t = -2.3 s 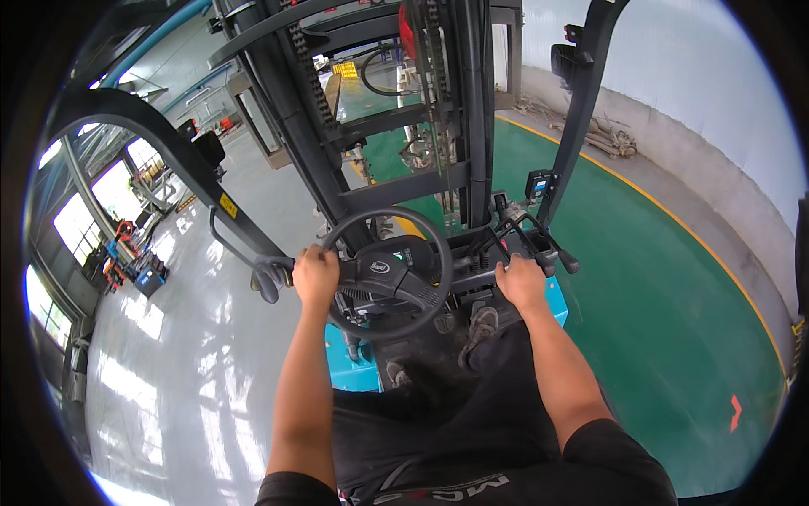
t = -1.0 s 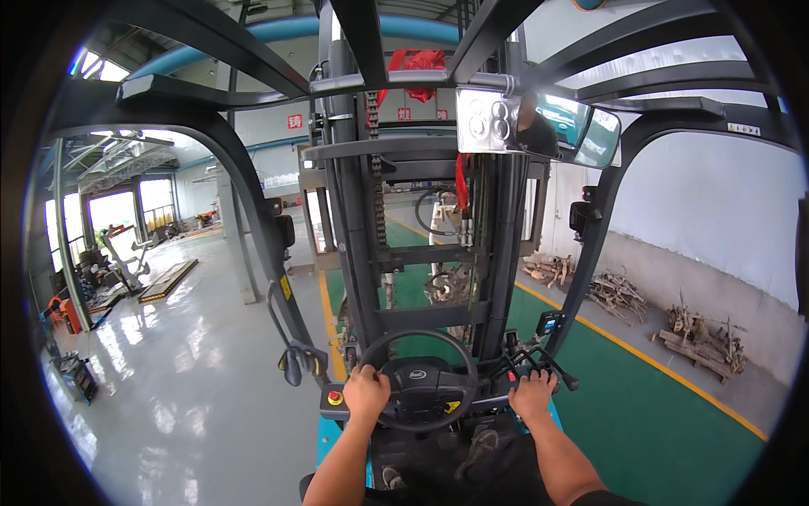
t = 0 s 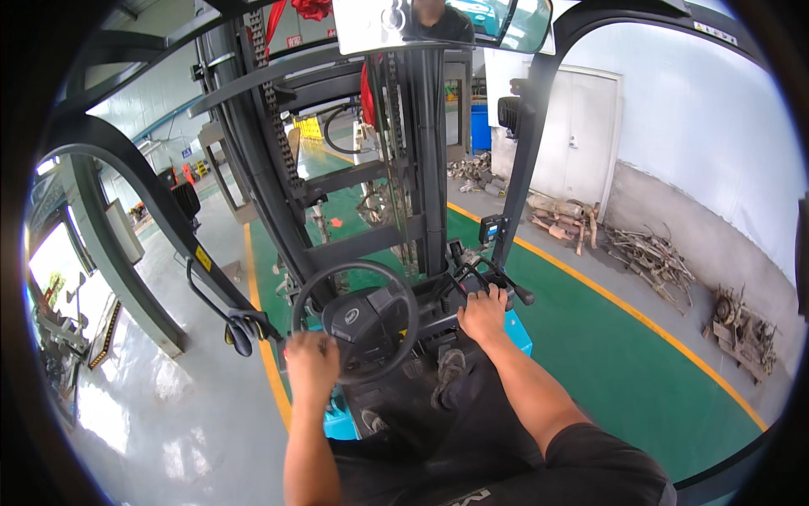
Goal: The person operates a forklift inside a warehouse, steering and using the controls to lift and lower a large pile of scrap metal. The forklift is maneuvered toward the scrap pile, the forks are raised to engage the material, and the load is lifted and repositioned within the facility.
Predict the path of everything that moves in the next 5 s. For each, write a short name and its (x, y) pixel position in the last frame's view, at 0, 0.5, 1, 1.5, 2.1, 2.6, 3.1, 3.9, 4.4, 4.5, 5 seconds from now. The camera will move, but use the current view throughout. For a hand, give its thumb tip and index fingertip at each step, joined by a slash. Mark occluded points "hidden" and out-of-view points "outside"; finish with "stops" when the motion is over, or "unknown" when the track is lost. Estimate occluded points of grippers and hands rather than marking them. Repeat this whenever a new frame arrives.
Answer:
black steering wheel: (355, 321) (344, 302) (344, 302) (383, 288) (358, 300) (356, 291) (359, 289) (374, 292) (370, 297) (374, 296) (382, 292)
first black hydraulic control lever: (473, 305) (467, 295) (463, 287) (444, 266) hidden hidden (434, 263) (445, 277) stops
second black hydraulic control lever: (502, 299) (487, 292) (478, 287) (470, 266) hidden hidden (466, 272) stops
left hand: (332, 336)/(326, 333) (463, 487)/(380, 396) (463, 379)/(440, 341) (380, 318)/(362, 301) (385, 263)/(378, 265) (311, 278)/(306, 284) (336, 313)/(332, 316) (352, 317)/(349, 320) (348, 324)/(345, 327) (354, 323)/(351, 325) (384, 317)/(380, 318)
right hand: (462, 308)/(474, 298) (456, 288)/(463, 277) (455, 291)/(462, 282) (437, 272)/(445, 266) (422, 278)/(429, 271) (431, 278)/(438, 271) (423, 273)/(432, 264) (439, 283)/(444, 274) (439, 287)/(442, 277) (445, 287)/(448, 278) (438, 282)/(442, 277)

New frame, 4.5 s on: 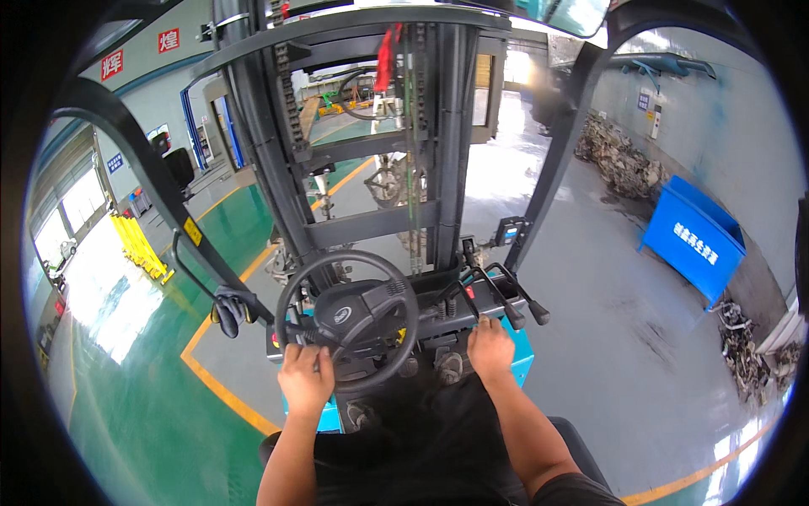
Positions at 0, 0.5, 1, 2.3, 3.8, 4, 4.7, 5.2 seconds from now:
black steering wheel: (346, 319) (353, 314) (354, 320) (376, 323) (368, 274) (370, 275) (373, 274) (381, 271)
first black hydraulic control lever: (482, 321) (476, 316) (479, 320) (498, 307) (456, 245) (458, 247) (460, 252) (472, 266)
left hand: (324, 350)/(319, 353) (367, 353)/(361, 354) (394, 265)/(383, 260) (343, 266)/(335, 265) (319, 251)/(317, 245) (321, 247)/(320, 242) (321, 264)/(319, 261) (338, 289)/(337, 285)
right hand: (475, 331)/(482, 319) (468, 323)/(476, 317) (472, 325)/(479, 317) (485, 311)/(489, 307) (455, 248)/(455, 252) (458, 250)/(459, 248) (454, 256)/(463, 252) (465, 269)/(473, 260)

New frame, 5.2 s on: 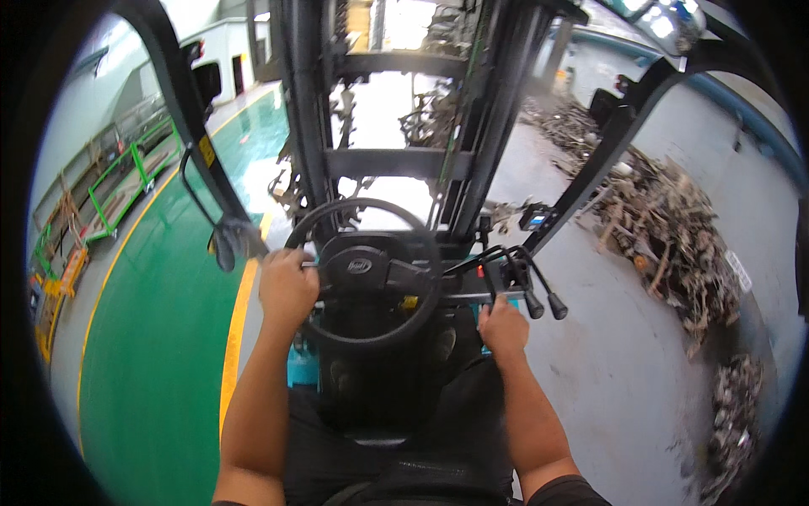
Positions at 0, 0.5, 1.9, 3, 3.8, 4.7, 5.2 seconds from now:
black steering wheel: (363, 272) (363, 266) (462, 285) (467, 286) (464, 307) stops
first black hydraulic control lever: (497, 307) (494, 305) (545, 277) (531, 286) (531, 302) stops
left hand: (304, 268)/(307, 262) (308, 247)/(314, 237) (429, 291)/(422, 279) (505, 291)/(505, 291) (452, 336)/(451, 332) stops
right hand: (487, 307)/(502, 300) (486, 306)/(501, 301) (531, 282)/(536, 277) (522, 291)/(527, 282) (522, 306)/(526, 299) stops

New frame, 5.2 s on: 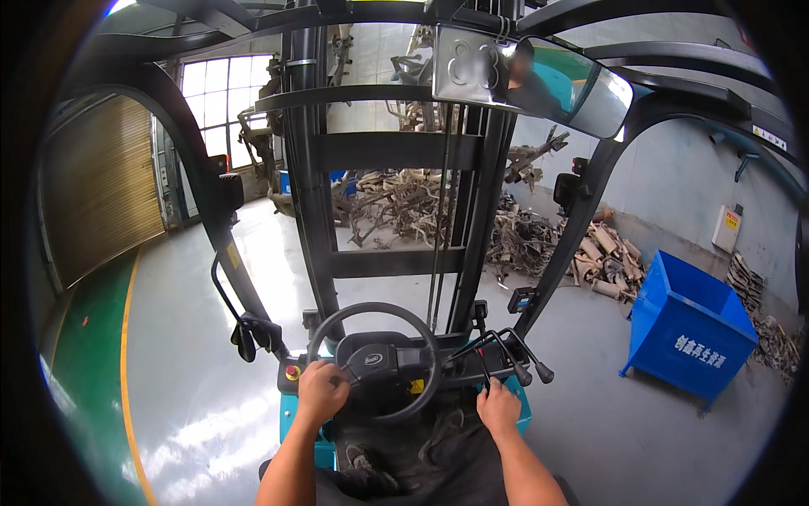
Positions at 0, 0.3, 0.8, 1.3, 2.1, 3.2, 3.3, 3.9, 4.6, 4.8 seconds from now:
black steering wheel: (374, 363) (374, 362) (379, 345) (380, 343) (379, 343) (379, 344) (379, 345) (381, 345) stops
first black hydraulic control lever: (492, 386) (493, 385) (490, 356) (493, 362) stops
second black hydraulic control lever: (522, 374) (522, 374) (522, 374) (521, 360) (514, 340) (512, 339) (509, 324) stops
left hand: (340, 380)/(341, 378) (363, 396)/(362, 394) (378, 388)/(378, 385) (346, 355)/(347, 351) (351, 364)/(351, 361) (357, 292)/(355, 292) (352, 297)/(351, 297) (339, 322)/(339, 322) (339, 333)/(339, 332) (341, 335)/(341, 334)
right hand: (484, 390)/(494, 379) (486, 389)/(495, 380) (486, 355)/(491, 350) (507, 357)/(512, 347) (500, 348)/(510, 328) (492, 348)/(507, 325) (492, 334)/(505, 312) (481, 347)/(502, 308) (488, 362)/(498, 311) (493, 370)/(500, 314)

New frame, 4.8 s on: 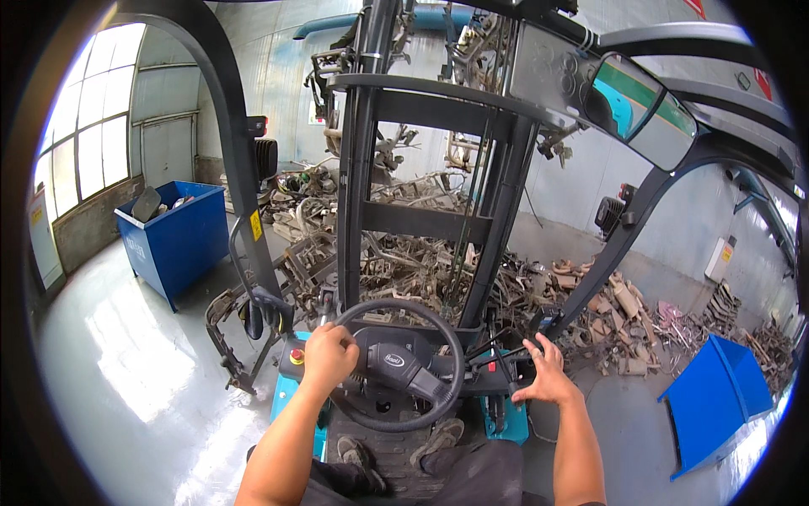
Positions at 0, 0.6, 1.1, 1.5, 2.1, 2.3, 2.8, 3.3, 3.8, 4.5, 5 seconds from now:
first black hydraulic control lever: (516, 396) (516, 396) (519, 362) (519, 360) (517, 360) (517, 360) (518, 363) (521, 390) (516, 393) (516, 391) (522, 395)
second black hydraulic control lever: (531, 348) (530, 351) (533, 359) (532, 358) (529, 359) (529, 360) (530, 363) (540, 383) (537, 389) (538, 395) (542, 397)
left hand: (349, 345)/(349, 345) (350, 347)/(349, 347) (353, 349)/(352, 348) (351, 349)/(350, 349) (351, 348)/(349, 347) (350, 347)/(349, 345) (350, 346)/(350, 345) (313, 351)/(309, 346) (289, 338)/(296, 352) (357, 363)/(346, 369) (479, 371)/(461, 368)
right hand: (512, 402)/(527, 341) (514, 411)/(527, 347) (515, 372)/(520, 352) (515, 372)/(520, 352) (515, 374)/(520, 354) (515, 373)/(520, 353) (515, 378)/(520, 358) (514, 407)/(519, 380) stops

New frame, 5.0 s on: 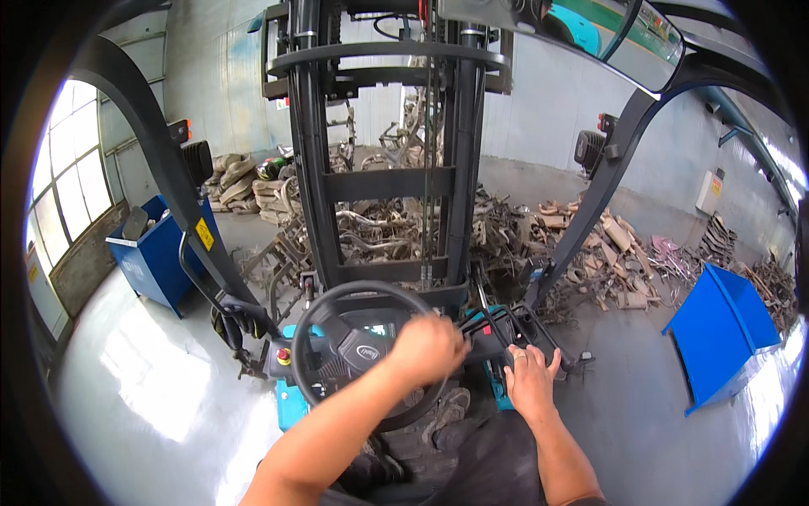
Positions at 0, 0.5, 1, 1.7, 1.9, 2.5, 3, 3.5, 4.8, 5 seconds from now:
black steering wheel: (367, 355) (360, 345) (304, 339) (303, 339) (305, 341) (303, 344) (304, 346) (301, 356) stops
first black hydraulic control lever: (516, 364) (513, 359) (444, 380) (443, 386) (441, 411) (433, 361) stops
second black hydraulic control lever: (538, 362) (537, 355) (480, 381) (482, 386) (484, 389) (483, 377) (486, 424) (492, 410) (498, 393) (500, 396)
left hand: (464, 348)/(445, 347) (316, 303)/(304, 311) (252, 309)/(243, 319) (251, 337)/(241, 343) (256, 346)/(246, 352) (253, 348)/(249, 346) (254, 349)/(248, 346) (246, 364)/(245, 358) (229, 364)/(232, 351) (221, 342)/(218, 324)
right hand: (508, 372)/(514, 350) (504, 366)/(510, 347) (441, 391)/(449, 373) (439, 400)/(448, 381) (437, 427)/(445, 405) (454, 387)/(470, 366) (458, 424)/(471, 404) (459, 412)/(473, 388) (462, 397)/(474, 366) (455, 400)/(477, 374)

